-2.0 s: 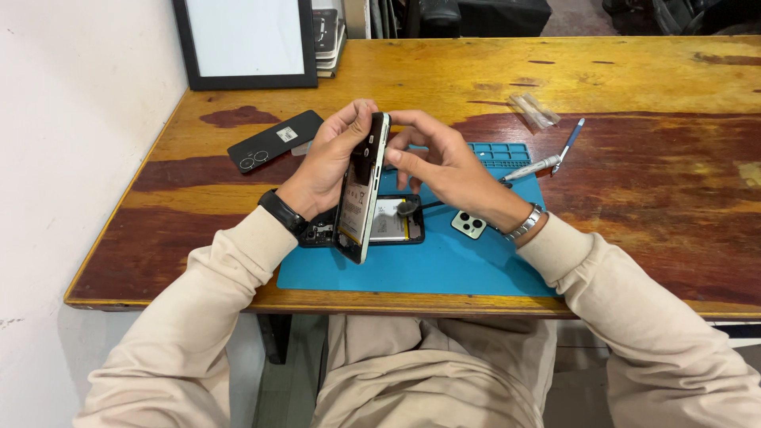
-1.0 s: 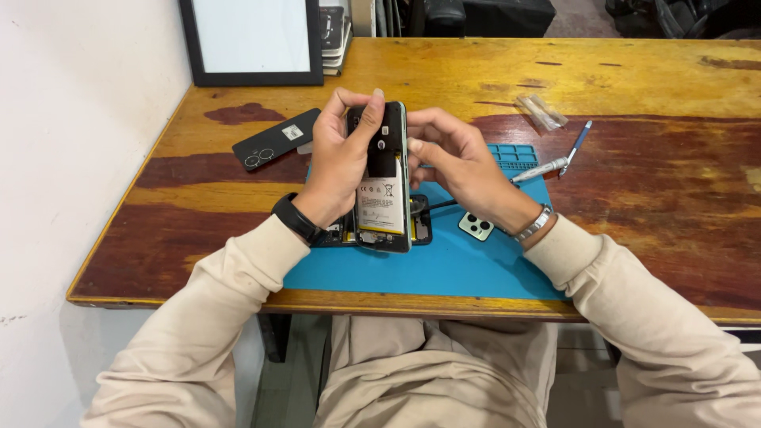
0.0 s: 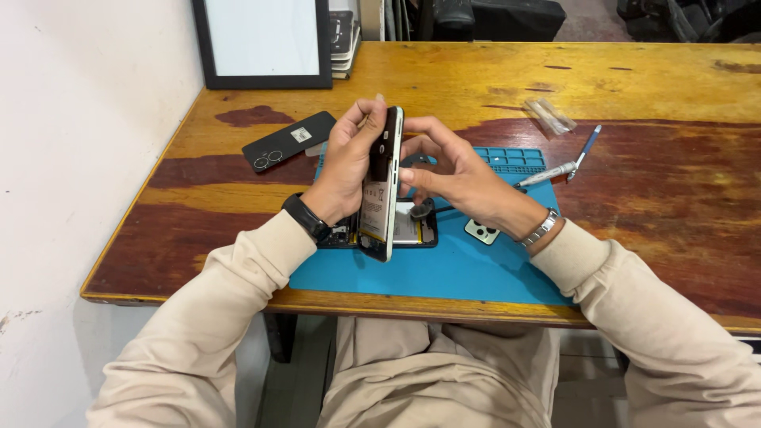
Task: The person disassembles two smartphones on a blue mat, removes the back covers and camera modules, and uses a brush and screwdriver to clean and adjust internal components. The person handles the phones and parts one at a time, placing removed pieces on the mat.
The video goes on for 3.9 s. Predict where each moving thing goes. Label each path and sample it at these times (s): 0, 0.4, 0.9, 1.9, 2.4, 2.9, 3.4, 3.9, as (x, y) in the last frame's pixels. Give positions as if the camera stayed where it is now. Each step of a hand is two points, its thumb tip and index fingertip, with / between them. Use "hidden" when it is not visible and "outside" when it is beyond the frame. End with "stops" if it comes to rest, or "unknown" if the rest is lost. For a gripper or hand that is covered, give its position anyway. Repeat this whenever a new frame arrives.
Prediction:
right hand: (403, 173)/(392, 133) (408, 170)/(397, 132) (405, 172)/(394, 121) (395, 202)/(397, 134) (407, 172)/(401, 129) (407, 173)/(401, 132) (402, 180)/(399, 138) (399, 182)/(395, 135)

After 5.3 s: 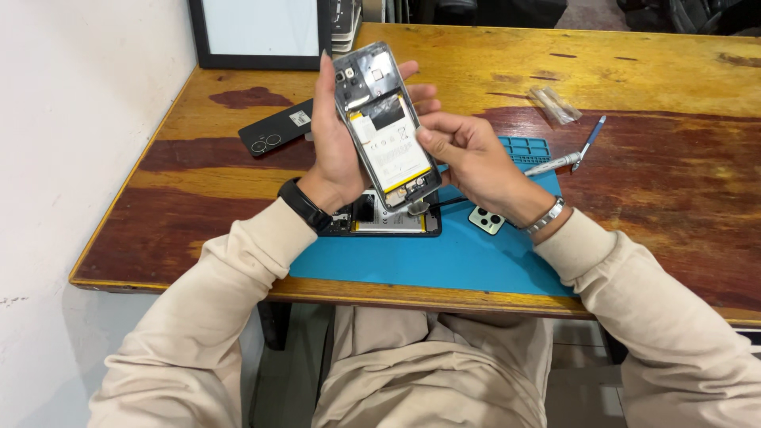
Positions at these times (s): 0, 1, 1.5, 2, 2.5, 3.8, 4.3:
opened smartphone with white battery and copper-shielded board: (384, 126) (372, 126) (373, 133) (368, 127) (367, 135) (319, 111) (230, 101)
pale green phone midframe with black top plate: (413, 119) (364, 135) (368, 136) (363, 137) (398, 89) (410, 161) (417, 150)
black smartphone with its back removed: (375, 216) (375, 216) (375, 216) (375, 216) (375, 216) (375, 216) (320, 262)
left hand: (321, 63)/(415, 68) (325, 59)/(379, 99) (340, 63)/(368, 89) (324, 53)/(375, 105) (315, 64)/(390, 77) (263, 62)/(320, 74) (152, 80)/(206, 83)
right hand: (422, 131)/(401, 131) (417, 180)/(410, 151) (424, 183)/(407, 154) (423, 175)/(406, 153) (453, 124)/(446, 108) (432, 186)/(432, 156) (385, 256)/(367, 193)

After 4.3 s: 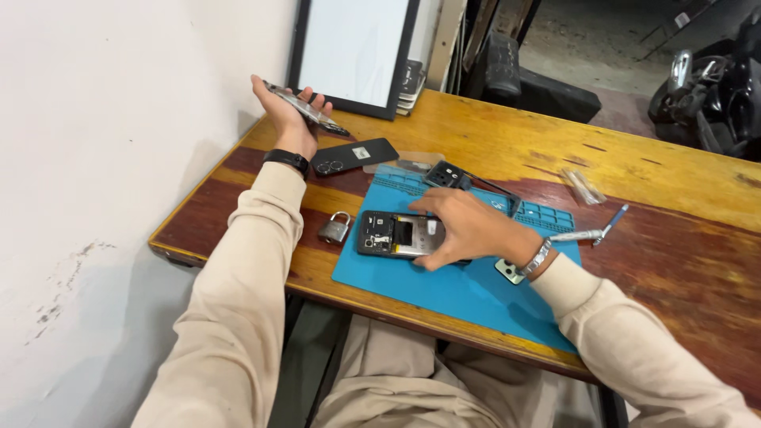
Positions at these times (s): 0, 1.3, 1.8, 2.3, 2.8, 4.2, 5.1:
opened smartphone with white battery and copper-shielded board: (306, 108) (282, 98) (284, 96) (290, 96) (292, 96) (292, 95) (279, 99)
black smartphone with its back removed: (407, 235) (400, 131) (415, 108) (402, 149) (394, 144) (395, 140) (355, 131)
left hand: (250, 79)/(289, 90) (222, 83)/(263, 86) (225, 79)/(265, 85) (232, 71)/(277, 78) (238, 69)/(277, 77) (235, 69)/(277, 74) (226, 73)/(260, 79)
right hand: (423, 264)/(415, 206) (411, 113)/(379, 139) (399, 120)/(384, 96) (396, 177)/(370, 133) (380, 146)/(370, 131) (393, 159)/(392, 147) (372, 146)/(361, 121)

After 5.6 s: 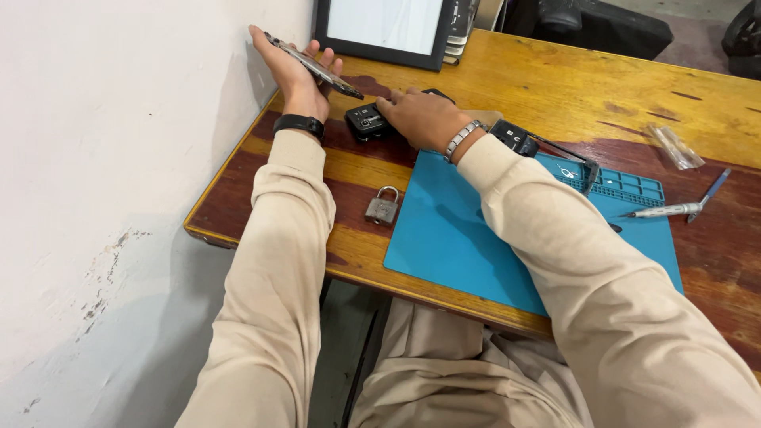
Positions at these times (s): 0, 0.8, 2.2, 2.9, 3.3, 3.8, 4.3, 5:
opened smartphone with white battery and copper-shielded board: (314, 67) (353, 66) (517, 133) (517, 134) (521, 129) (505, 136) (542, 158) (532, 186)
black smartphone with its back removed: (383, 117) (449, 114) stops
black cleaning brush: (545, 225) (545, 225) (575, 208) (556, 210) (552, 212) (546, 214) (690, 161) (747, 169)
left hand: (251, 36)/(292, 39) (300, 13)/(335, 21) (495, 138)/(515, 101) (504, 105)/(510, 97) (507, 105)/(511, 96) (447, 54)/(498, 62) (490, 86)/(505, 81) (457, 190)/(492, 115)
right hand: (407, 123)/(379, 97) (533, 126)/(513, 106) (551, 216)/(551, 205) (548, 218)/(544, 210) (550, 223)/(547, 212) (567, 217)/(566, 196) (661, 168)/(669, 155) (645, 210)/(646, 191)

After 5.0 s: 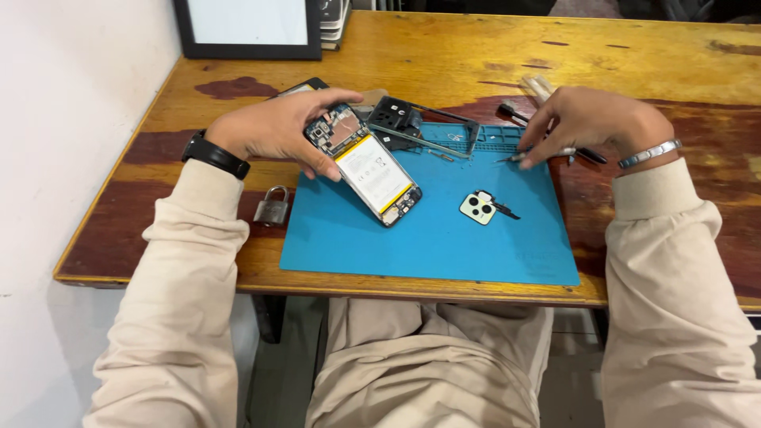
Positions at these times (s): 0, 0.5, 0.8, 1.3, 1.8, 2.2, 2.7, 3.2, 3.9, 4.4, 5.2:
opened smartphone with white battery and copper-shielded board: (363, 164) (390, 199) (393, 219) (389, 225) stops
black cleaning brush: (549, 131) (549, 131) (549, 131) (549, 131) (549, 131) (549, 131) (549, 131) (548, 128) (492, 179) (502, 174) (488, 167)
silver precision screwdriver: (543, 155) (540, 160) (543, 167) (536, 167) (529, 167) (523, 167) stops
pale square camera lens cover: (478, 208) (478, 208) (478, 208) (478, 208) (478, 208) (471, 211) (471, 209) (400, 153) hidden hidden hidden
small black and silver speaker module: (498, 204) (498, 204) (498, 204) (498, 204) (505, 202) (493, 173) (457, 173) stops
left hand: (335, 180)/(362, 101) (355, 218)/(357, 155) (363, 238)/(349, 187) (370, 120)/(359, 128) (411, 165)/(397, 153) (478, 228)/(469, 204) (480, 222)/(473, 198) (411, 143)/(412, 135) (417, 206)/(418, 186) (422, 212)/(429, 197) (416, 188)/(417, 167)
right hand: (526, 167)/(527, 149) (514, 151)/(513, 148) (509, 170)/(511, 163) (495, 209)/(475, 183) (493, 199)/(494, 190) (498, 164)/(496, 162) (522, 149)/(517, 142) (551, 131)/(554, 117) (502, 174)/(498, 177) (514, 170)/(514, 170) (500, 165)/(510, 168)

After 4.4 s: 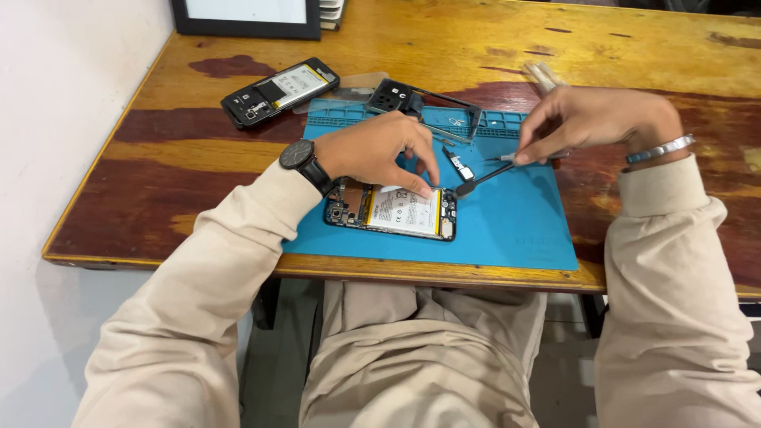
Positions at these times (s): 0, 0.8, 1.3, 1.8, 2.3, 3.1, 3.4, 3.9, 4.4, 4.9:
black cleaning brush: (509, 166) (495, 159) (478, 157) (479, 163) (532, 153) (530, 150) (530, 151) (519, 164) (512, 172) (525, 150)
left hand: (429, 202)/(436, 187) (423, 177)/(424, 156) (417, 169)/(425, 144) (422, 159)/(420, 139) (445, 212)/(454, 200) (438, 198)/(451, 199) (436, 204)/(454, 210) (437, 187)/(447, 188) (423, 167)/(440, 160) (435, 159)/(439, 149)
right hand: (521, 163)/(521, 164) (509, 157)/(518, 161) (489, 157)/(493, 164) (485, 161)/(499, 170) (543, 152)/(548, 155) (543, 148)/(553, 151) (544, 147)/(551, 151) (532, 162)/(532, 166) (511, 170)/(528, 176) (539, 140)/(536, 146)

